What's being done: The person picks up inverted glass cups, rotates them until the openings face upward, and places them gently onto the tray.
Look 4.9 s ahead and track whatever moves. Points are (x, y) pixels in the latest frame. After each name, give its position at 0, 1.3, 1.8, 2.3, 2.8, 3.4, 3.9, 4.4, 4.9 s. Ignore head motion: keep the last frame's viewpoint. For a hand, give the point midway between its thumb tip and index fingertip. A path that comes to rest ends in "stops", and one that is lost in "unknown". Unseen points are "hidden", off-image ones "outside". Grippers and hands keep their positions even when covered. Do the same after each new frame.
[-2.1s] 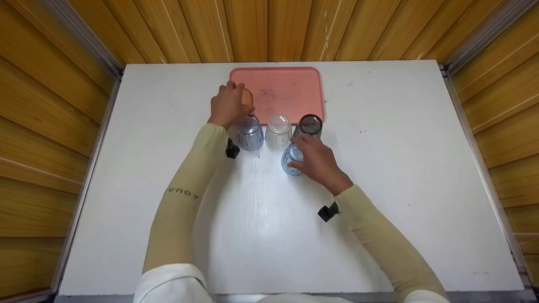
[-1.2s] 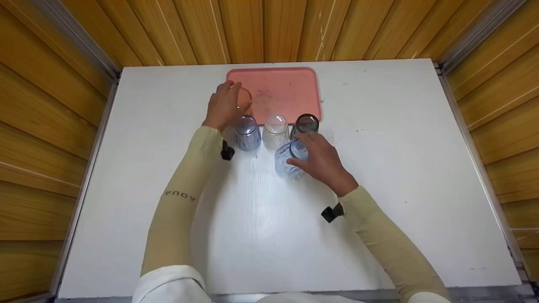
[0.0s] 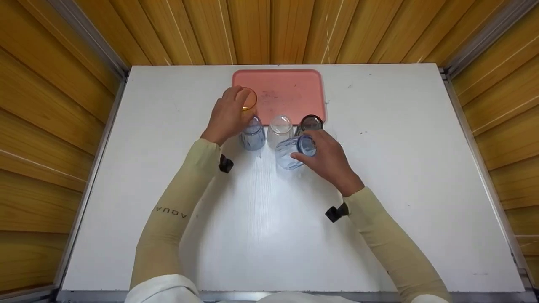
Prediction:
light blue glass cup: (294, 152) (293, 143) (291, 142) (288, 139) stops
left hand: (260, 105) (274, 126) (280, 135) (284, 142) (284, 142) (285, 141) (291, 141) (297, 143) (296, 139)
right hand: (303, 148) (306, 138) (307, 137) (306, 135) (304, 134) (293, 144) stops

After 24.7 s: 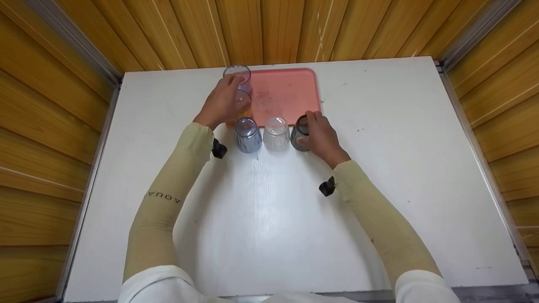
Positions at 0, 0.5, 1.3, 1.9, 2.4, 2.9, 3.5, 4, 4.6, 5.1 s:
left hand: (253, 93) (257, 96) (258, 112) (261, 121) (260, 128) (261, 132) (261, 133) (260, 136) stops

